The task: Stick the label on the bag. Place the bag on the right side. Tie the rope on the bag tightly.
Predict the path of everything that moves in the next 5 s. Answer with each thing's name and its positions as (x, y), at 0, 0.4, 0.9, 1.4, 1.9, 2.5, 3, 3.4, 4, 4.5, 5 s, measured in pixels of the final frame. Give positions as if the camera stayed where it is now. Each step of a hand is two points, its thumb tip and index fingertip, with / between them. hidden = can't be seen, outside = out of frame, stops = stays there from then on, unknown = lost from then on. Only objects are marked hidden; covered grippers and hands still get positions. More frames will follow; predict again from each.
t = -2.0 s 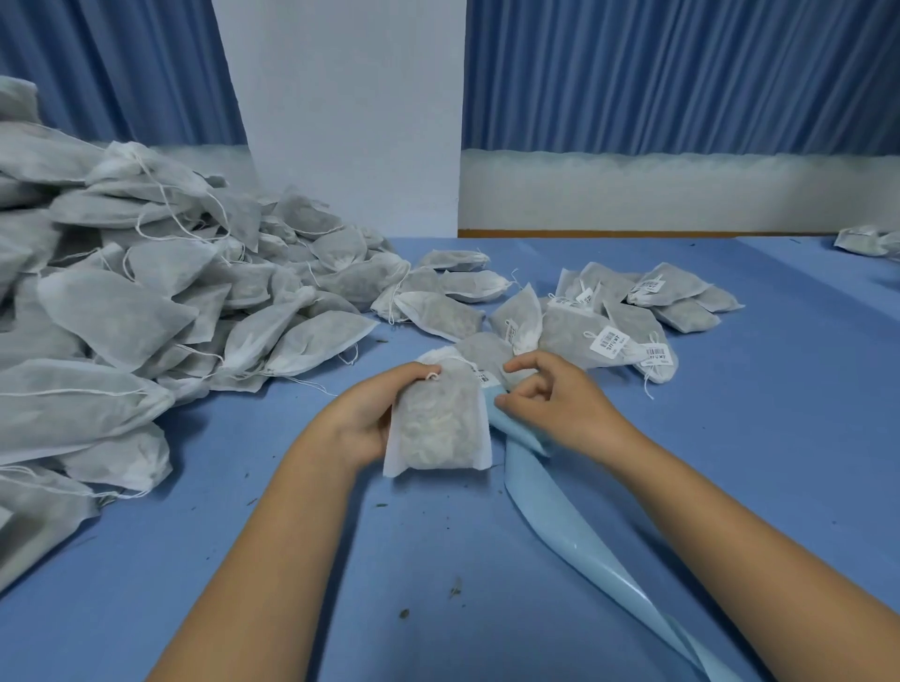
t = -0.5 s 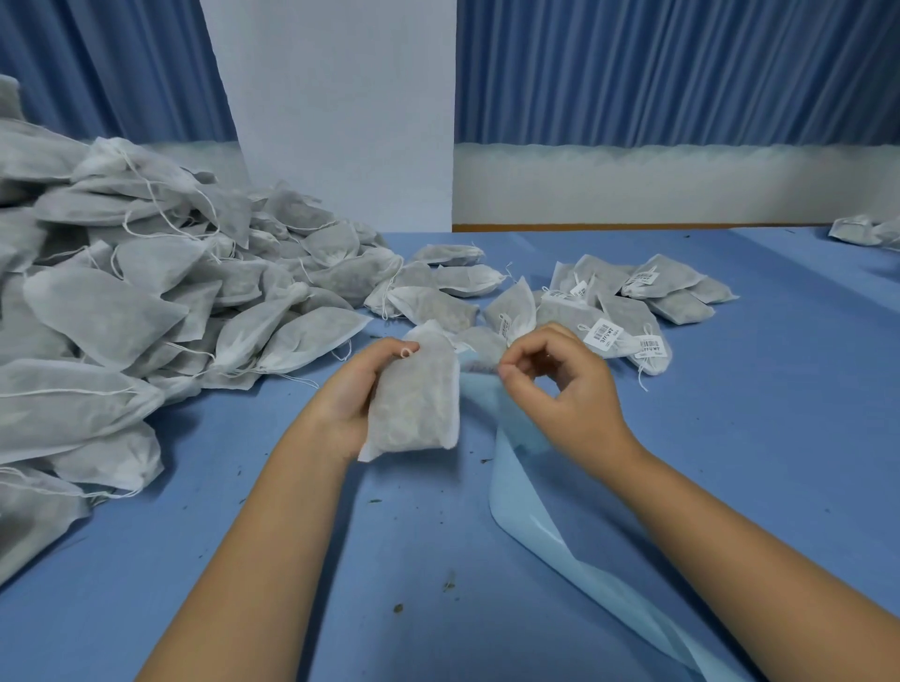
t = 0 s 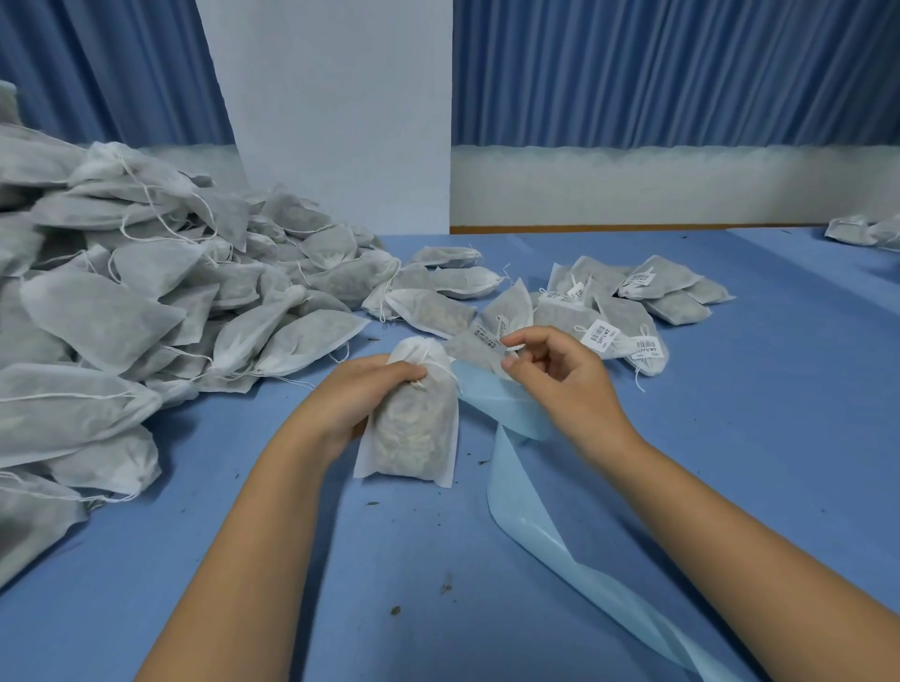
white mesh drawstring bag: (412, 418) (380, 439) (430, 451) (446, 426) (463, 428) (472, 412) (475, 336) (575, 287) stops
white mesh drawstring bag: (309, 340) (309, 340) (309, 340) (309, 340) (309, 340) (309, 340) (309, 340) (314, 336) (393, 280) (461, 341) (425, 417)
white barcode label: (487, 339) (480, 344) (479, 343) (478, 343) (477, 371) (479, 363) (488, 285) (574, 295) stops
left hand: (428, 370)/(432, 378) (407, 384)/(403, 398) (466, 401)/(467, 405) (459, 391)/(456, 393) (483, 388)/(486, 373) (468, 348)/(488, 355) (379, 316)/(407, 340) (320, 379)/(331, 371) (365, 324)/(370, 311) (447, 331)/(445, 321) (417, 320)/(423, 323)
right hand: (504, 361)/(501, 345) (495, 364)/(495, 350) (471, 376)/(477, 337) (498, 348)/(501, 347) (484, 370)/(494, 368) (487, 355)/(487, 380) (507, 338)/(515, 332) (507, 354)/(489, 339) (490, 371)/(474, 369) (469, 382)/(465, 382) (493, 359)/(487, 372)

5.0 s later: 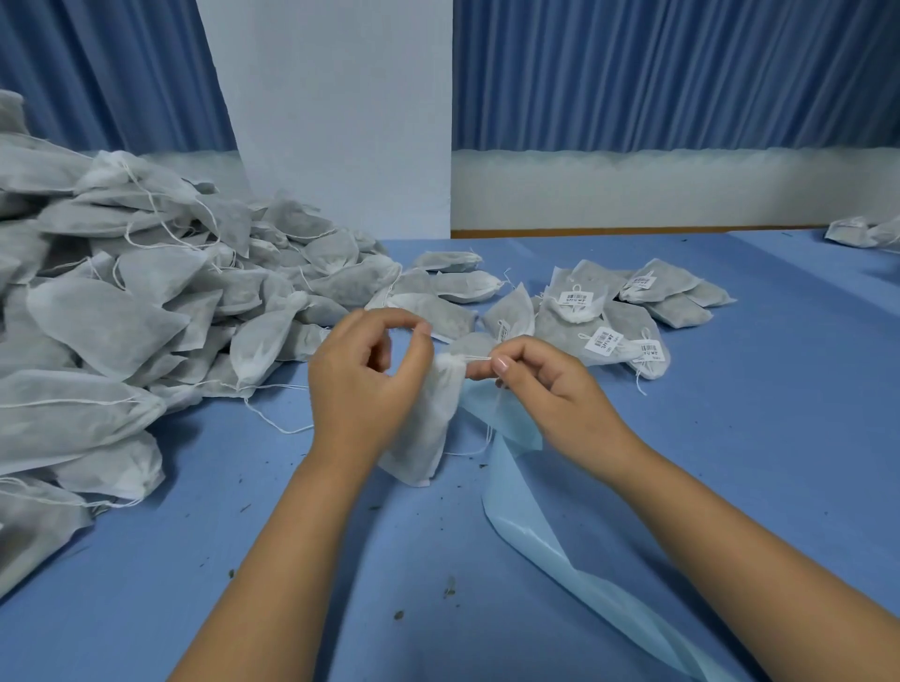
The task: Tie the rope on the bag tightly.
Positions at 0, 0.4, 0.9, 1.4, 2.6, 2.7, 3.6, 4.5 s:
white mesh drawstring bag: (427, 422) (416, 442) (442, 449) (430, 478) (452, 472) (452, 472) (437, 472) (445, 476)
left hand: (419, 325)/(425, 328) (475, 377)/(478, 387) (469, 335)/(489, 334) (483, 380)/(494, 412) (475, 372)/(483, 388) (475, 373)/(483, 389) (476, 373)/(473, 386) (472, 371)/(488, 374)
right hand: (494, 363)/(488, 377) (499, 357)/(489, 369) (481, 383)/(476, 395) (487, 374)/(475, 349) (480, 390)/(493, 373) (480, 389)/(488, 373) (485, 384)/(475, 394) (483, 384)/(479, 373)

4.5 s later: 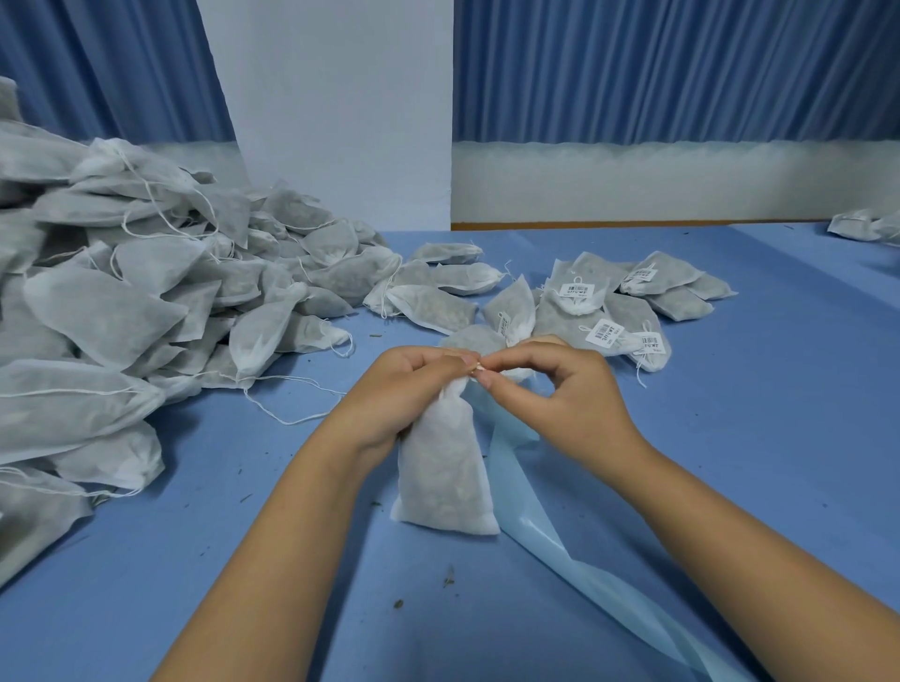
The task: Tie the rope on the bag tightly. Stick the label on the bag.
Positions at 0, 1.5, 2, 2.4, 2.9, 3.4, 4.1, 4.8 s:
white mesh drawstring bag: (444, 465) (430, 465) (435, 426) (441, 399) (472, 394) (426, 417) (392, 405) (410, 396)
white barcode label: hidden hidden hidden hidden hidden hidden (445, 367) (474, 362)
left hand: (472, 362)/(488, 365) (478, 375)/(485, 399) (438, 339)/(445, 346) (431, 310)/(440, 312) (473, 342)/(474, 367) (427, 383)/(431, 387) (401, 372)/(406, 382) (435, 359)/(460, 360)
right hand: (483, 375)/(479, 364) (527, 330)/(515, 342) (498, 343)/(495, 349) (463, 378)/(459, 384) (483, 363)/(478, 367) (501, 362)/(502, 357) (491, 418)/(479, 389) (480, 376)/(505, 368)

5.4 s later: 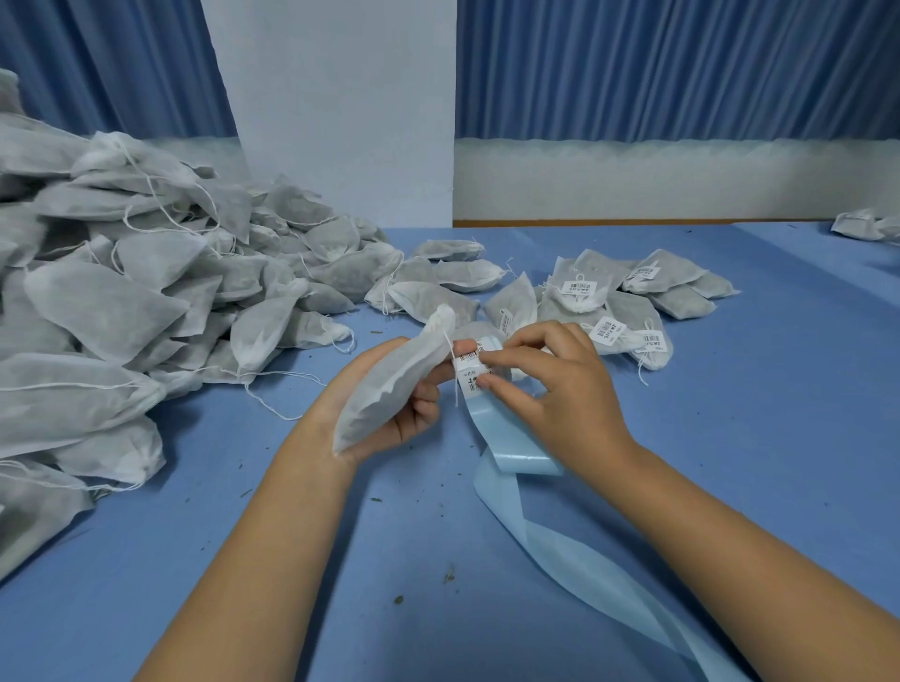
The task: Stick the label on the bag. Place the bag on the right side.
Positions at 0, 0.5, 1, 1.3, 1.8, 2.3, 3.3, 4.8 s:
white mesh drawstring bag: (419, 397) (426, 400) (457, 431) (464, 416) (451, 406) (458, 421) (470, 399) (531, 293)
white barcode label: (472, 374) (490, 337) (507, 299) (515, 291) (512, 300) (480, 365) (482, 359) (541, 297)
right hand: (485, 373)/(486, 352) (508, 347)/(509, 329) (494, 352)/(508, 303) (499, 339)/(518, 294) (513, 331)/(517, 301) (490, 353)/(490, 358) (491, 352)/(491, 370) (500, 357)/(480, 348)

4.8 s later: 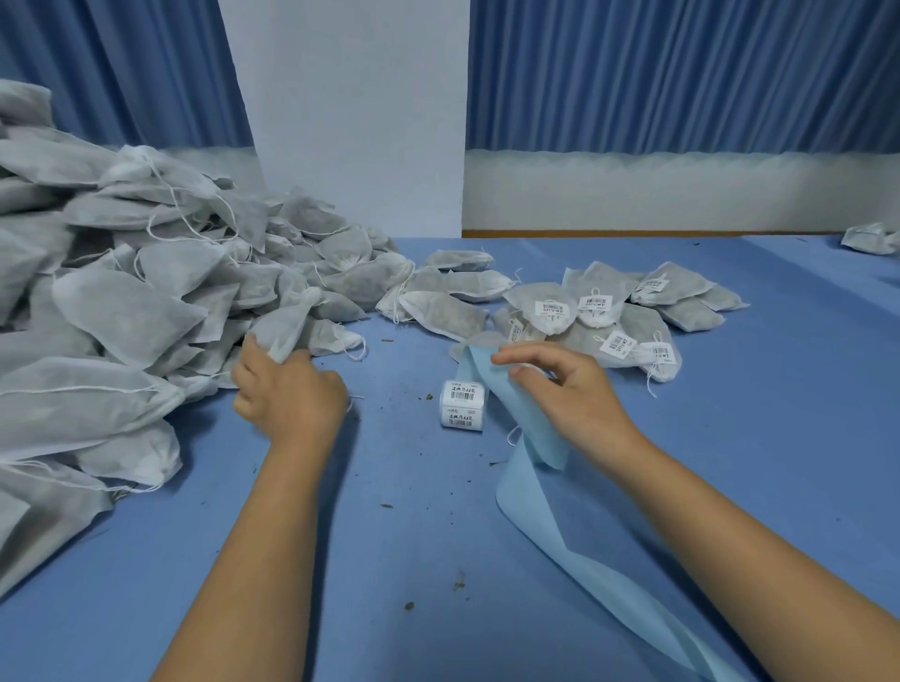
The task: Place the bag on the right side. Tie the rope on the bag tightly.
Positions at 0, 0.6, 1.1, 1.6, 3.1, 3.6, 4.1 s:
white mesh drawstring bag: (278, 332) (386, 348) (457, 358) (446, 365) (422, 464) (433, 466) (447, 457)
left hand: (321, 376)/(312, 362) (395, 349)/(408, 333) (459, 358)/(464, 342) (455, 356)/(468, 335) (491, 385)/(495, 412) (476, 370)/(487, 393) (484, 368)/(495, 388)
right hand: (511, 367)/(492, 358) (500, 375)/(486, 370) (476, 383)/(485, 373) (484, 376)/(476, 386) (503, 363)/(497, 369) (496, 373)/(497, 367) (497, 382)/(496, 386)

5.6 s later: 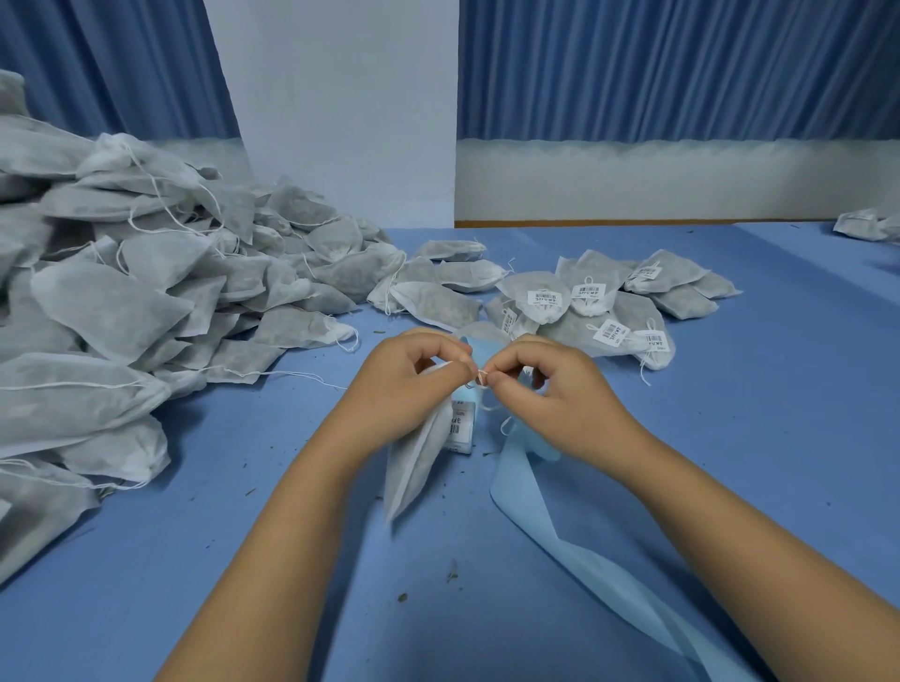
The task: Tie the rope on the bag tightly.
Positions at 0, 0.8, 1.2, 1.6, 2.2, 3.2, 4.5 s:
white mesh drawstring bag: (418, 453) (425, 450) (424, 451) (423, 451) (424, 458) (431, 449) (469, 393)
left hand: (472, 367)/(476, 380) (473, 365)/(496, 375) (469, 363)/(490, 371) (480, 360)/(486, 368) (490, 379)/(489, 395) (489, 363)/(484, 384) (466, 340)/(461, 364)
right hand: (488, 378)/(477, 383) (494, 371)/(492, 365) (477, 378)/(473, 361) (483, 367)/(474, 354) (515, 339)/(508, 354) (536, 319)/(522, 331) (479, 362)/(475, 370)

